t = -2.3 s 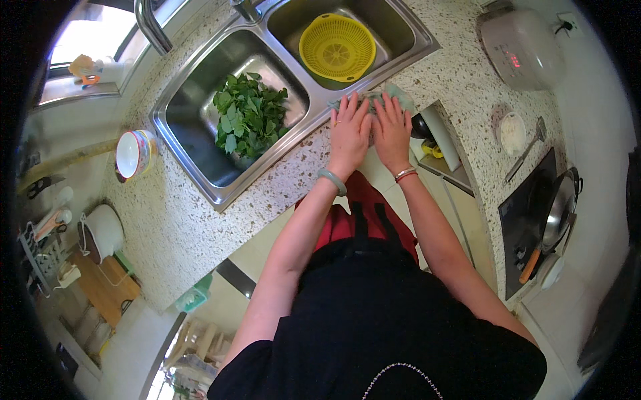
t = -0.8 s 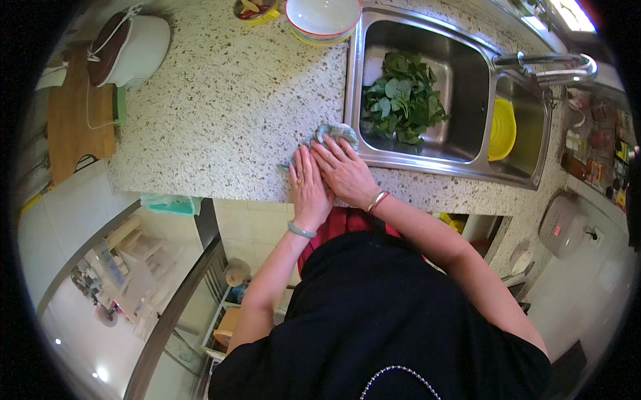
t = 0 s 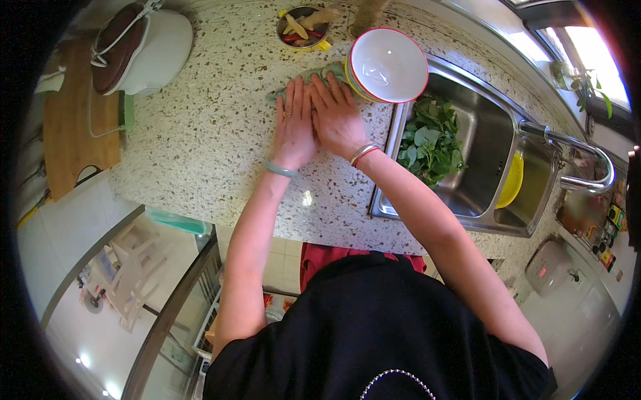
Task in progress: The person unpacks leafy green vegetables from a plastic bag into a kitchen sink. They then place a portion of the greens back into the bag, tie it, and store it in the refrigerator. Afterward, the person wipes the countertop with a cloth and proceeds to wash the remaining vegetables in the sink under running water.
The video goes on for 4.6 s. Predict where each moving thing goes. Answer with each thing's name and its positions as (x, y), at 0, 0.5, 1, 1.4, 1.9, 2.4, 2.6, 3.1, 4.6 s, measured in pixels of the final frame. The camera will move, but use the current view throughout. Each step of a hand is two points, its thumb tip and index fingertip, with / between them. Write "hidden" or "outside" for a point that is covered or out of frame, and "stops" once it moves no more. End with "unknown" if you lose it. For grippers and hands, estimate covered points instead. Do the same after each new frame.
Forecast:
light green cloth: (312, 80) (313, 94) (366, 166) (378, 123) (378, 116) (348, 165) (305, 118) (252, 76) (303, 201)
left hand: (316, 119)/(306, 85) (313, 133)/(299, 100) (370, 210)/(355, 176) (382, 162)/(374, 125) (383, 158)/(373, 120) (350, 209)/(332, 173) (318, 163)/(295, 127) (261, 109)/(242, 80) (326, 240)/(291, 221)
right hand: (317, 112)/(314, 85) (310, 126)/(307, 99) (370, 199)/(365, 175) (382, 150)/(381, 128) (381, 146)/(380, 122) (343, 196)/(337, 170) (309, 150)/(299, 124) (257, 99)/(247, 76) (309, 236)/(296, 220)

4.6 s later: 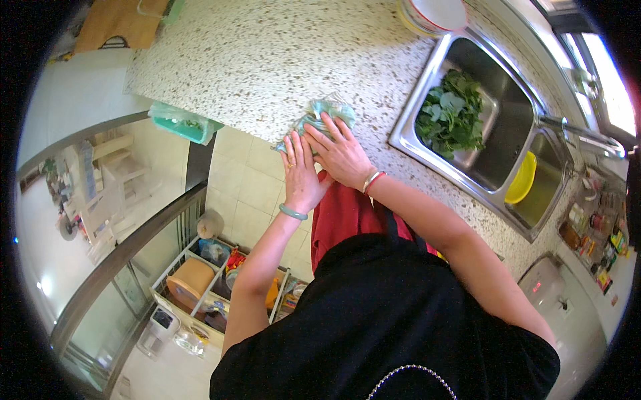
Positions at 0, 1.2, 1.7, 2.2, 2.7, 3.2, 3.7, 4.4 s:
light green cloth: (320, 118) (488, 209) (507, 206) (466, 172) (495, 190) (531, 154) (526, 215) (529, 218)
left hand: (331, 173)/(302, 136) (450, 242)/(466, 204) (471, 213)/(491, 199) (420, 187)/(442, 166) (455, 203)/(470, 182) (500, 169)/(510, 148) (498, 184)/(498, 183) (505, 119)/(506, 127)
right hand: (316, 157)/(308, 133) (460, 223)/(469, 207) (489, 210)/(494, 202) (441, 179)/(447, 168) (467, 197)/(475, 185) (508, 165)/(517, 152) (515, 225)/(515, 219) (567, 137)/(564, 135)

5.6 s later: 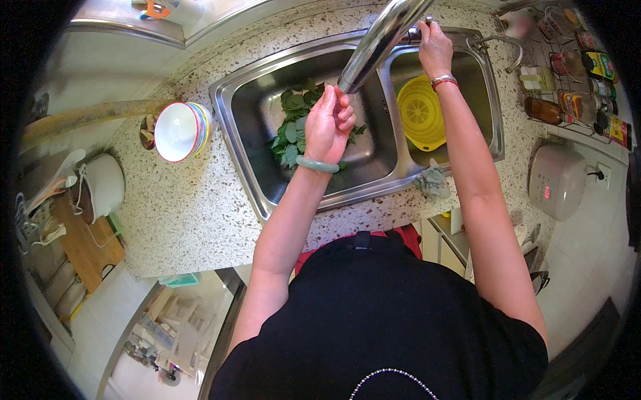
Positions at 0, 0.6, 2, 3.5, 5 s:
handful of leafy green sprigs: hidden hidden hidden (320, 126) (336, 111)
left hand: (330, 91)/(344, 88) (333, 88)/(348, 83) (383, 67)/(390, 60) (335, 132)/(325, 126) (331, 113)/(330, 105)
right hand: (420, 23)/(424, 28) (420, 21)/(424, 26) (424, 32)/(423, 35) (330, 88)/(323, 90) (340, 95)/(339, 101)

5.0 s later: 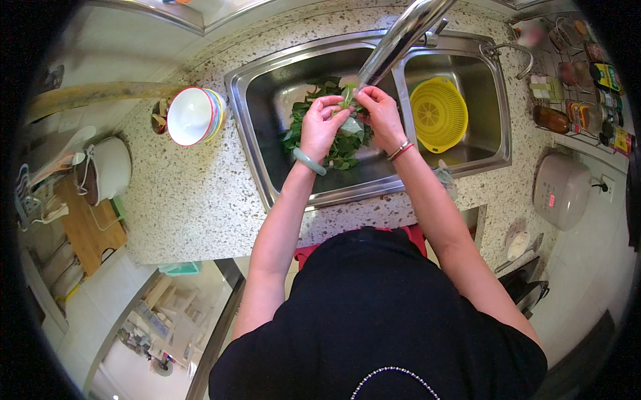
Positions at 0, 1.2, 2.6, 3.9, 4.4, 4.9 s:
handful of leafy green sprigs: (350, 107) (350, 109) (358, 103) (350, 94) (356, 96) (356, 96)
left hand: (345, 108)/(344, 101) (340, 102)/(341, 97) (338, 92)/(346, 86) (353, 97)/(341, 77) (365, 107)/(355, 78) (347, 99)/(345, 83)
right hand: (355, 91)/(353, 98) (354, 96)/(349, 92) (369, 85)/(364, 87) (364, 83)/(349, 82) (361, 87)/(352, 84) (352, 87)/(347, 85)

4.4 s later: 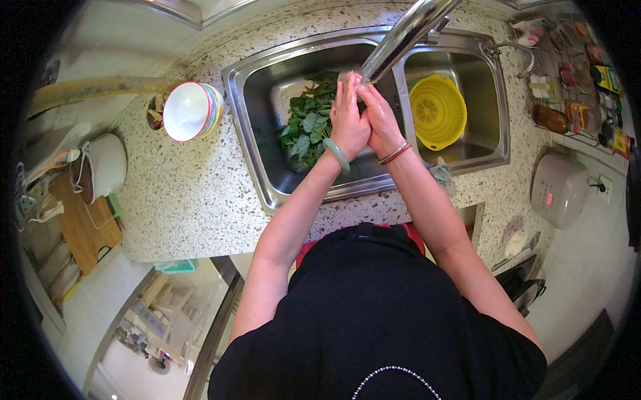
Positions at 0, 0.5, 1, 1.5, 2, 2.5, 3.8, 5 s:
handful of leafy green sprigs: (357, 92) (356, 92) (348, 95) (358, 108) (345, 96) (348, 99) (341, 100) (345, 95)
left hand: (365, 103)/(356, 74) (347, 95)/(345, 79) (315, 93)/(310, 85) (328, 108)/(325, 109) (341, 110)/(336, 108) (338, 89)/(341, 96) (346, 98)/(344, 97) (335, 93)/(333, 90)
right hand: (362, 83)/(352, 80) (352, 82)/(347, 81) (348, 78)/(339, 84) (352, 91)/(346, 92) (347, 96)/(345, 100) (361, 102)/(358, 106) (354, 106)/(352, 103) (360, 94)/(358, 93)

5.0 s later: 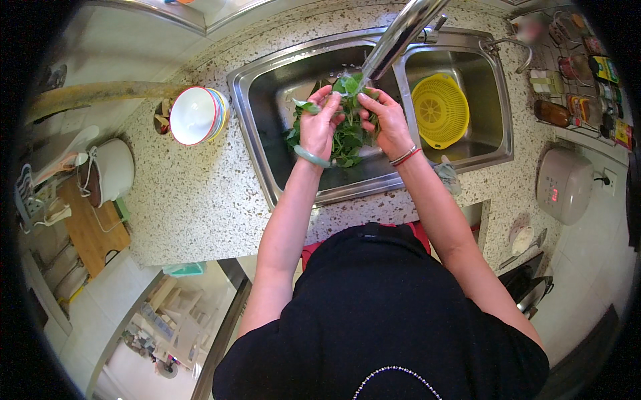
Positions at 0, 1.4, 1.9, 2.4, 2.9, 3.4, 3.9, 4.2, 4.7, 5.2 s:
handful of leafy green sprigs: (348, 96) (362, 98) (360, 93) (361, 95) (367, 107) (363, 103) (365, 111) (366, 116) (350, 112) (358, 119)
left hand: (338, 95)/(336, 92) (343, 108)/(344, 102) (358, 102)/(351, 94) (351, 102)/(347, 94) (362, 90)/(358, 78) (332, 103)/(334, 98) (338, 106)/(336, 103) (341, 106)/(342, 106) (345, 126)/(345, 119) (339, 106)/(336, 106)
right hand: (362, 95)/(361, 94) (369, 87)/(364, 94) (367, 86)/(361, 87) (362, 92)/(356, 93) (364, 93)/(354, 98) (363, 85)/(354, 90) (358, 98)/(355, 92) (358, 102)/(356, 98) (347, 108)/(349, 104) (356, 103)/(356, 102)

